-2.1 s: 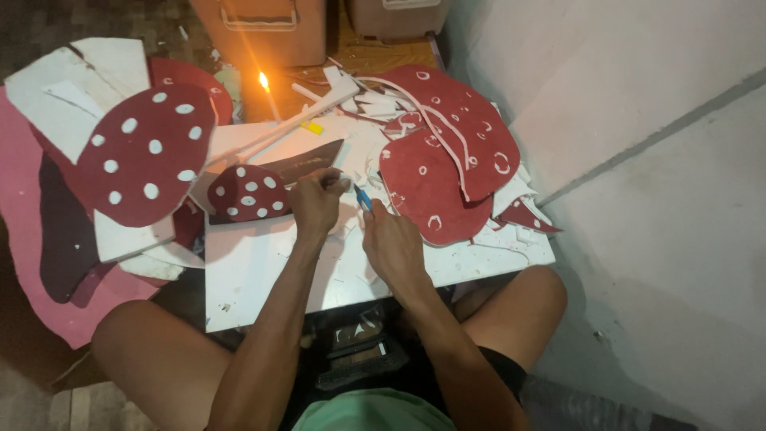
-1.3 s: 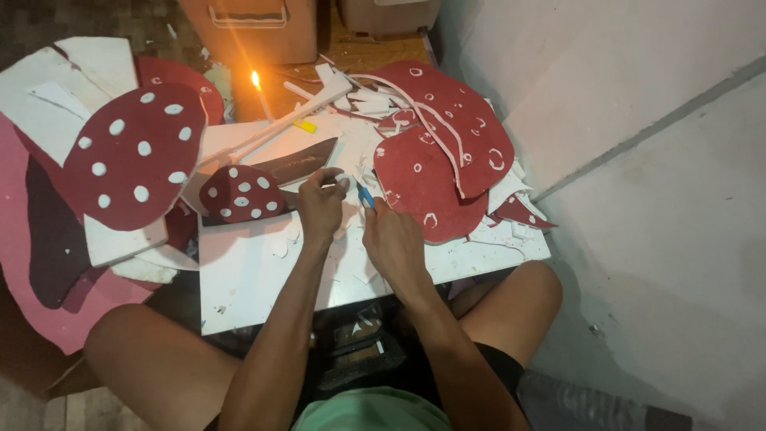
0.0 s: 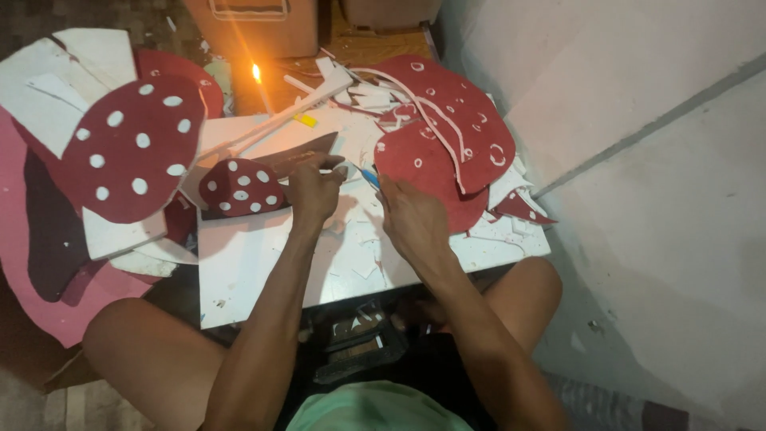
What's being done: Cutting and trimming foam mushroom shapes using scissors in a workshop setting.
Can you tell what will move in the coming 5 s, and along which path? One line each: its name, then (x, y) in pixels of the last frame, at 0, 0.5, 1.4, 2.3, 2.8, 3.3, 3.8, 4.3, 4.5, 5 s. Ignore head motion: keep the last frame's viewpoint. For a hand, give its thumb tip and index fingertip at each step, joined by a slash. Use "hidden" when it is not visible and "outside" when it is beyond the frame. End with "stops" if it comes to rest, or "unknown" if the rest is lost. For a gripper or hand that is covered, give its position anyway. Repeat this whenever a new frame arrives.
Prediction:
blue utility knife: (371, 177) (371, 175) (378, 181) (376, 185) (381, 191) (382, 186) (379, 190) (383, 195) (387, 207) (362, 221)
small white foam disc: (343, 170) (347, 171) (354, 175) (356, 175) (359, 172) (358, 170) (356, 168) (351, 168) (338, 178) hidden
left hand: (341, 171)/(338, 160) (346, 175)/(342, 161) (356, 179)/(351, 167) (353, 177)/(349, 167) (356, 175)/(353, 167) (356, 175)/(353, 167) (354, 172)/(347, 165) (351, 169)/(341, 163) (343, 181)/(333, 172) (255, 259)/(247, 253)
right hand: (379, 194)/(381, 183) (377, 194)/(381, 185) (384, 195)/(390, 191) (378, 200)/(382, 196) (382, 200)/(386, 200) (386, 200)/(388, 195) (379, 203)/(384, 208) (383, 203)/(384, 206) (391, 220)/(394, 212) (358, 235)/(363, 238)

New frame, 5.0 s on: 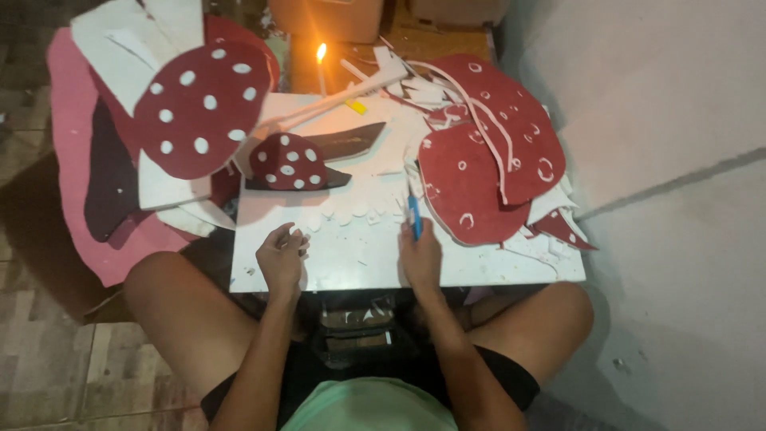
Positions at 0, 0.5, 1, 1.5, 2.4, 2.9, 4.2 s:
blue utility knife: (414, 215) (394, 220) (410, 214) stops
small dark sandpaper piece: hidden hidden (426, 163) (425, 160) (444, 212) (431, 219) (412, 191)
small white foam disc: hidden hidden hidden hidden (389, 212) (405, 211) (393, 206)
left hand: (299, 234)/(292, 227) (303, 231)/(298, 222) (356, 229)/(356, 220) (354, 224)/(349, 216) (393, 215)/(391, 206) (405, 214)/(412, 189) (392, 214)/(387, 204)
right hand: (402, 229)/(404, 233) (386, 249)/(394, 227) (460, 214)/(468, 196) (425, 185)/(426, 169) (442, 223)/(444, 215) (435, 218)/(429, 217) (413, 203)/(405, 192)

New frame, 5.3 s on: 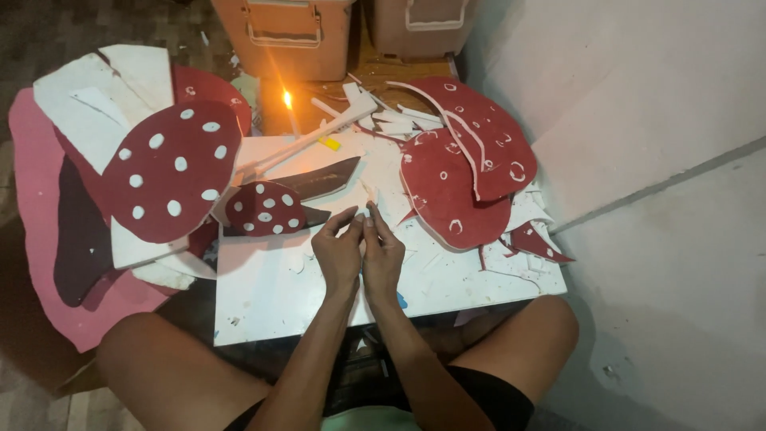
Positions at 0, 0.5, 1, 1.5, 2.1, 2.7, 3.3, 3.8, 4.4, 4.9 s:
small dark sandpaper piece: (370, 211) (367, 212) (375, 211) (363, 198) (364, 197) (363, 194) (375, 195) (377, 205) (383, 204) (383, 199)
small white foam disc: (361, 214) (363, 219) (365, 213) (360, 205) (356, 210) (359, 201) (366, 203) (369, 211) (372, 205) (379, 207)
left hand: (363, 219)/(356, 210) (362, 226)/(355, 216) (360, 212)/(349, 203) (362, 217)/(354, 198) (353, 217)/(347, 203) (357, 205)/(351, 199) (365, 208)/(352, 195) (370, 213)/(361, 206) (371, 205)/(363, 201) (381, 211)/(372, 202)
right hand: (361, 216)/(360, 196) (368, 221)/(365, 204) (373, 223)/(373, 205) (363, 210)/(357, 195) (368, 207)/(360, 191) (368, 205)/(364, 186) (376, 211)/(375, 192) (377, 216)/(374, 197) (373, 215)/(374, 196) (382, 214)/(378, 193)

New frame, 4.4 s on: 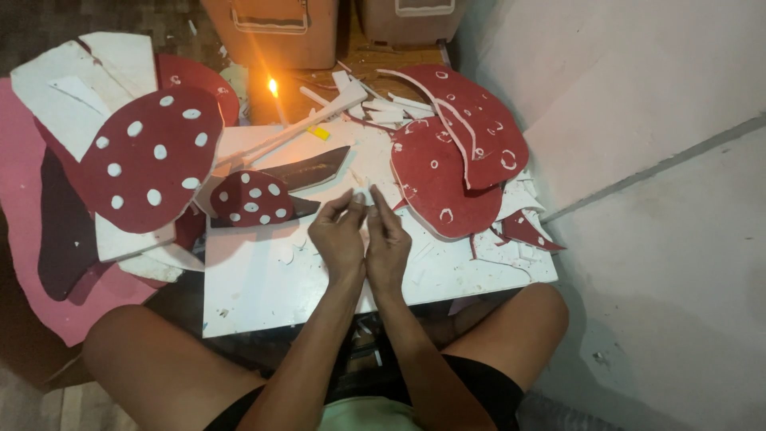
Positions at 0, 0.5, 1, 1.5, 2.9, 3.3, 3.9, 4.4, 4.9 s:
small dark sandpaper piece: (373, 195) (373, 190) (374, 188) (368, 185) (325, 220) (346, 211) (359, 194) stops
small white foam disc: (363, 196) (369, 198) (360, 194) (362, 199) (309, 237) (330, 228) (349, 222) (339, 208) (337, 194)
left hand: (362, 197)/(354, 192) (371, 202)/(362, 194) (359, 197)/(350, 193) (360, 205)/(347, 188) (311, 239)/(305, 234) (332, 232)/(326, 224) (349, 222)/(330, 205) (339, 211)/(323, 189) (335, 194)/(326, 174)
right hand: (363, 207)/(364, 187) (372, 205)/(368, 184) (375, 204)/(369, 184) (377, 200)/(370, 183) (328, 230)/(330, 218) (349, 209)/(349, 211) (359, 198)/(366, 200) (355, 185)/(361, 190) (358, 187)/(363, 200)

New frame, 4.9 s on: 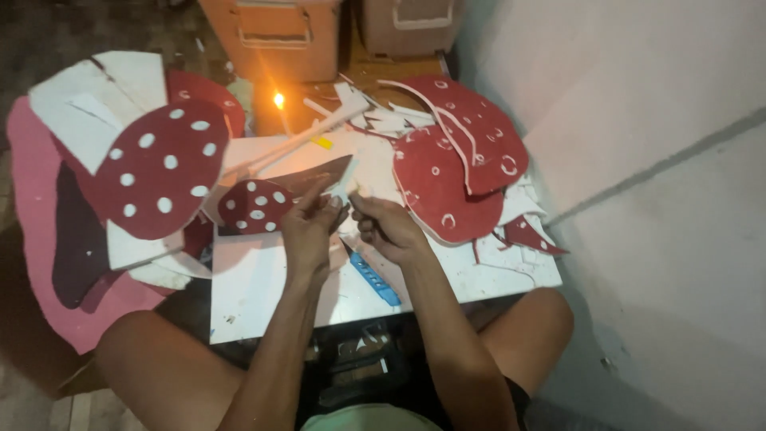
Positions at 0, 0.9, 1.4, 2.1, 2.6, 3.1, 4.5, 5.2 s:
small dark sandpaper piece: (356, 199) (364, 189) (354, 200) (364, 244) (353, 233) (352, 217) (351, 200) (357, 200)
small white foam disc: (339, 198) (344, 198) (340, 208) (295, 242) (262, 268) stops
small white foam disc: hidden hidden hidden hidden (336, 248) (343, 230) (338, 212) (342, 202)
left hand: (337, 199)/(329, 180) (341, 196)/(337, 185) (336, 202)/(328, 199) (292, 253)/(287, 246) (340, 256)/(328, 244) (346, 237)/(329, 222) (336, 211)/(330, 198) (336, 198)/(336, 196)
right hand: (359, 192)/(364, 205) (356, 193)/(362, 198) (352, 200)/(358, 202) (358, 247)/(365, 250) (354, 232)/(354, 236) (351, 215)/(360, 224) (350, 195)/(356, 207) (350, 199)/(357, 208)

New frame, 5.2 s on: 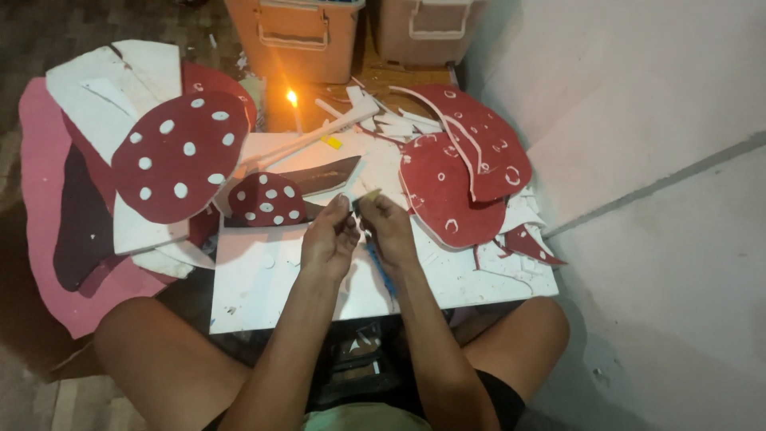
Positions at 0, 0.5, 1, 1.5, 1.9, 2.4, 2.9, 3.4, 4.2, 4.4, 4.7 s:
small dark sandpaper piece: (364, 200) (360, 179) (365, 186) (362, 186) (358, 195) (363, 186) (363, 196) (355, 206) (388, 210) (386, 210) (377, 210)
small white foam disc: (348, 202) (350, 196) (355, 200) (355, 199) (344, 198) (352, 192) (346, 192) (350, 205) (356, 223) (358, 228) (363, 221)
left hand: (343, 198)/(343, 196) (344, 195)/(345, 195) (350, 199)/(348, 197) (349, 196)/(347, 194) (341, 193)/(337, 192) (350, 193)/(343, 185) (340, 185)/(338, 187) (336, 195)/(344, 202) (349, 228)/(347, 222) (362, 235)/(353, 222) (367, 229)/(361, 215)
right hand: (357, 199)/(363, 208) (357, 182)/(361, 191) (367, 184)/(374, 196) (367, 180)/(371, 196) (356, 194)/(363, 206) (364, 182)/(369, 195) (349, 194)/(356, 204) (351, 212)/(357, 205) (381, 209)/(390, 214) stops

